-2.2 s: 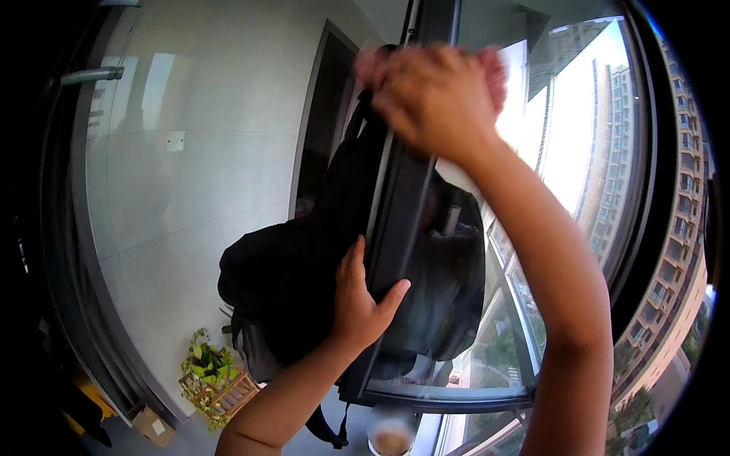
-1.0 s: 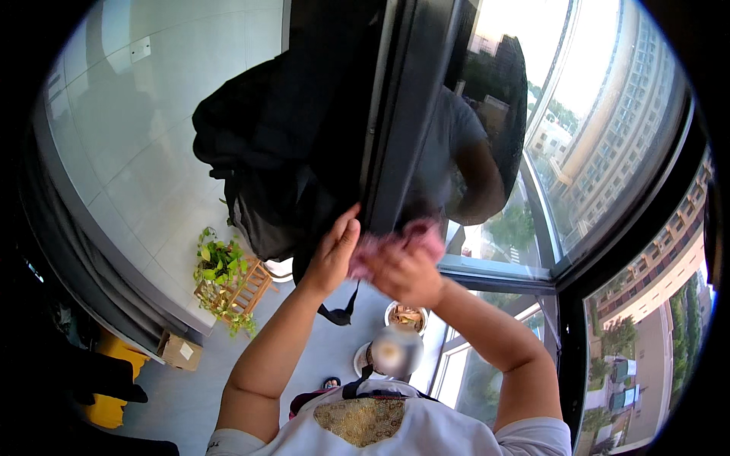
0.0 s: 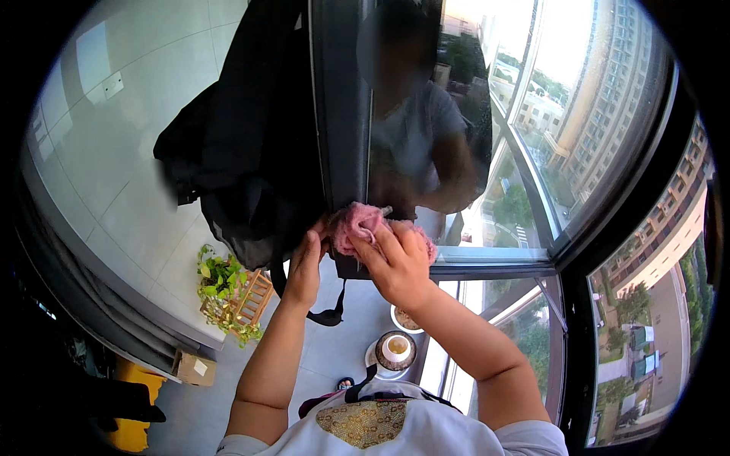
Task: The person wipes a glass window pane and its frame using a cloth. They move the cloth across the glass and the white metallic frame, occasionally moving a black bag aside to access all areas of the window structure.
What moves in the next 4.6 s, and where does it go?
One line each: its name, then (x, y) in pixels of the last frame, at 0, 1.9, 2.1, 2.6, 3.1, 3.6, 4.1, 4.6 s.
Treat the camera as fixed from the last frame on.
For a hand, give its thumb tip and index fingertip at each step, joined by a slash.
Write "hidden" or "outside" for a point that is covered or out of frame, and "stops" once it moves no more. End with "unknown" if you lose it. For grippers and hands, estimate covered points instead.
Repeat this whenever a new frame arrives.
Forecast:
pink cloth: (374, 233) (496, 279) (411, 293) (431, 301) (464, 299) (489, 297) (491, 306) (538, 301)
hinged glass window sash: (479, 125) (471, 150) (477, 148) (470, 153) (481, 154) stops
left hand: (305, 231)/(329, 211) (326, 238)/(321, 216) (329, 239)/(323, 217) (333, 252)/(316, 230) (422, 306)/(428, 273) (417, 307)/(427, 280) (413, 307)/(424, 285) unknown
right hand: (363, 274)/(353, 257) (501, 281)/(507, 275) (425, 299)/(425, 293) (462, 293)/(472, 286) (489, 286)/(486, 282) (503, 287)/(499, 285) (512, 294)/(516, 287) (524, 288)/(527, 287)

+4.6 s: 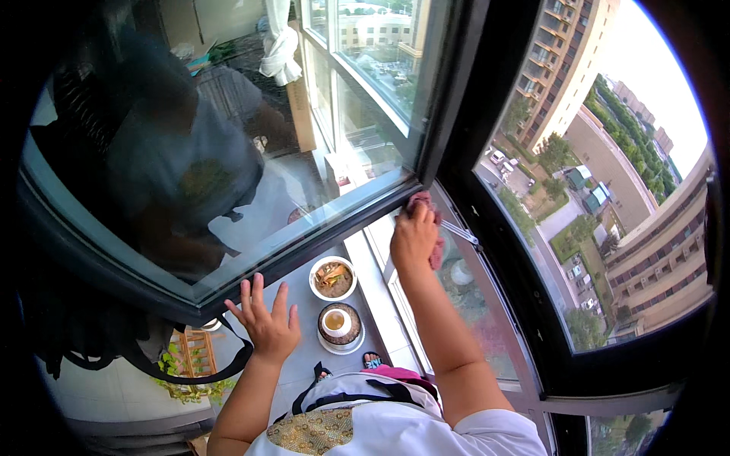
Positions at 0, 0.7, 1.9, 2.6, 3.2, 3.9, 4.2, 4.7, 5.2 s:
pink cloth: (424, 222) (368, 255) (329, 271) (234, 337) (206, 332) (195, 400) (148, 417) (61, 285) (101, 317)
hinged glass window sash: (228, 121) (243, 119) (100, 170) (100, 170) (100, 170) (100, 170) (100, 170) (164, 114) hidden
right hand: (400, 218)/(404, 214) (381, 252)/(375, 245) (353, 248)/(332, 250) (245, 310)/(244, 307) (207, 332)/(189, 315) (212, 417)/(182, 393) (178, 358)/(161, 328) (115, 265)/(88, 273) (125, 276)/(92, 286)

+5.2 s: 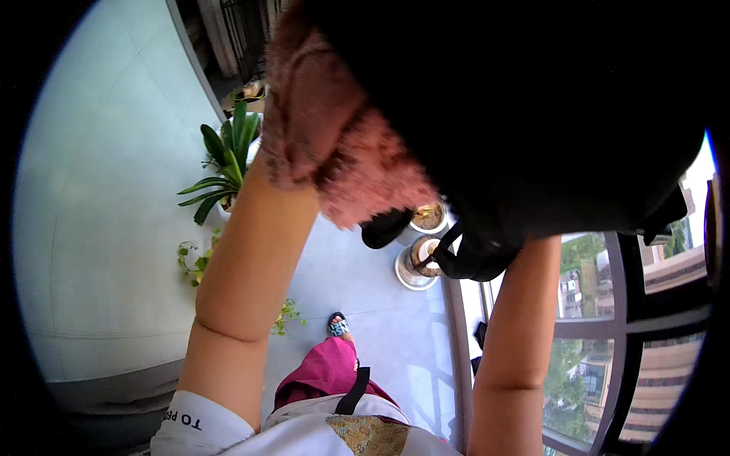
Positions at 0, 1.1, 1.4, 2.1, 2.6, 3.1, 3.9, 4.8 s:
pink cloth: (336, 142) (537, 40) (558, 112) (572, 129) (598, 116) (603, 167) (623, 206) (646, 155)
left hand: (325, 33)/(351, 10) (544, 17)/(577, 39) (602, 110)/(608, 128) (596, 110)/(610, 137) (614, 103)/(623, 111) (623, 190)/(643, 199) (639, 230)/(655, 234) (652, 138)/(656, 142)
right hand: (543, 106)/(631, 116) (601, 438)/(633, 382) unknown

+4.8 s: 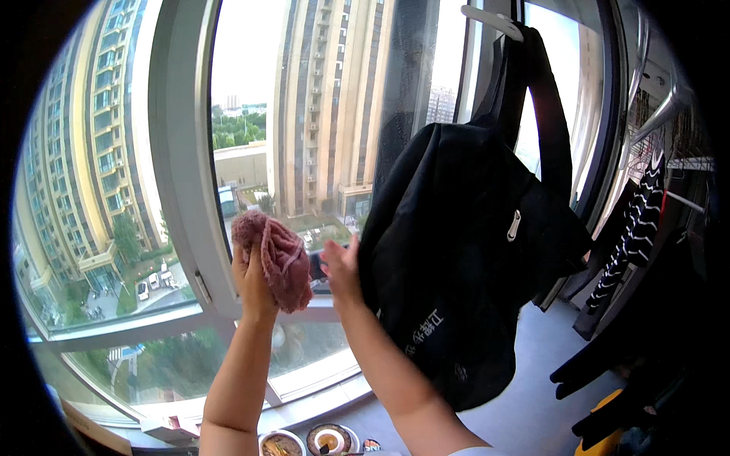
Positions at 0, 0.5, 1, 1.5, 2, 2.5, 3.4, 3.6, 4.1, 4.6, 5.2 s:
pink cloth: (277, 260) (376, 99) (391, 177) (392, 183) (407, 95) (410, 11) (269, 13) (347, 168) (362, 119) (376, 280) (398, 276)
black backpack: (462, 256) (532, 256) (523, 236) (509, 233) (517, 240) (506, 243) (505, 245) (505, 249) (512, 256) (526, 244) (530, 243)
left hand: (256, 237)/(257, 225) (367, 100)/(370, 81) (406, 179)/(420, 161) (414, 189)/(433, 174) (435, 106)/(444, 87) (437, 17)/outside (300, 15)/outside (350, 173)/(352, 148) (378, 126)/(388, 105) (394, 283)/(409, 271) (421, 290)/(431, 276)
right hand: (323, 244)/(345, 238) (452, 310)/(479, 283) (480, 279)/(512, 270) (408, 285)/(418, 266) (437, 213)/(474, 199) (418, 230)/(462, 213) (421, 231)/(462, 211) (430, 231)/(470, 213) (439, 223)/(471, 210) (473, 232)/(464, 210) (485, 233)/(459, 207)

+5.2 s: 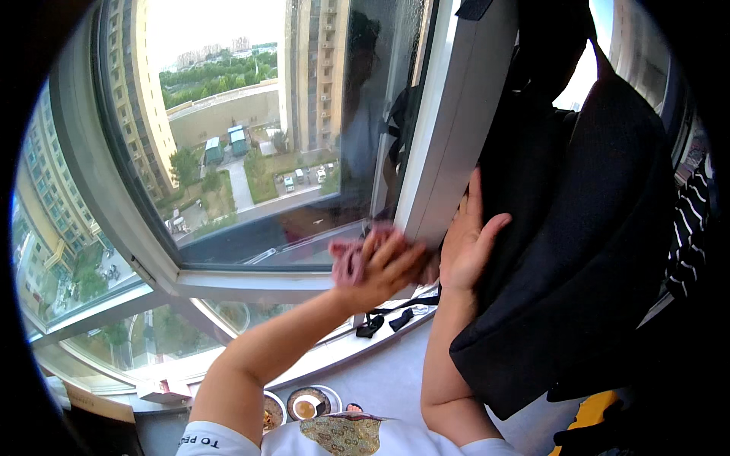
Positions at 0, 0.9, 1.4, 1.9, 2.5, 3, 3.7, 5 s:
pink cloth: (376, 258) (286, 284) (301, 298) (198, 285) (185, 294) (89, 161) (95, 137) (341, 66)
black backpack: (570, 239) (527, 295) (464, 361) (482, 337) (479, 305) (500, 304) (511, 293) hidden
left hand: (407, 279)/(423, 262) (302, 293)/(304, 280) (322, 300)/(321, 288) (214, 284)/(205, 273) (203, 287)/(198, 277) (109, 175)/(96, 155) (119, 125)/(101, 103) (124, 201)/(113, 171)
right hand: (510, 222)/(475, 168) (509, 208)/(498, 168) (463, 182)/(478, 163) (447, 190)/(501, 169) (452, 199)/(500, 179) (442, 198)/(486, 183) (442, 200)/(483, 189) (345, 100)/(384, 53)

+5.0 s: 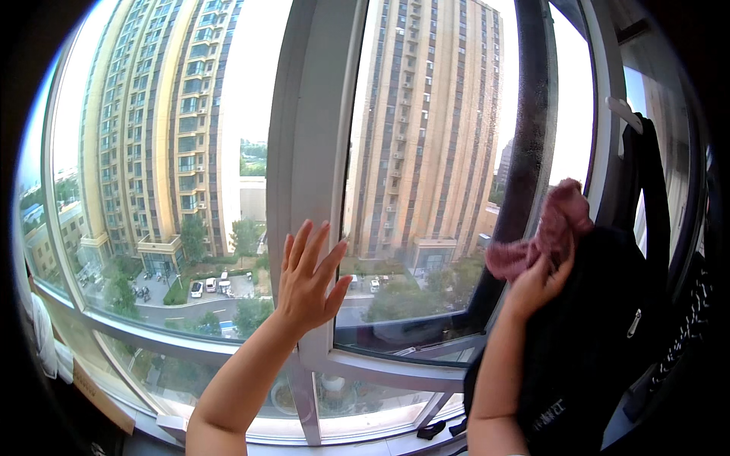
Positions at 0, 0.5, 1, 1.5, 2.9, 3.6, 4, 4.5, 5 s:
pink cloth: (545, 234) (543, 108) (587, 79) (571, 41) outside outside (387, 62) (394, 2) outside
left hand: (346, 276)/(346, 245) (393, 269)/(390, 225) (387, 269)/(381, 225) (407, 203)/(395, 152) unknown
right hand: (544, 254)/(568, 232) (519, 105)/(537, 90) (560, 61)/(584, 62) (557, 35)/(562, 27) outside outside (357, 90)/(361, 72) (368, 18)/(371, 8) outside

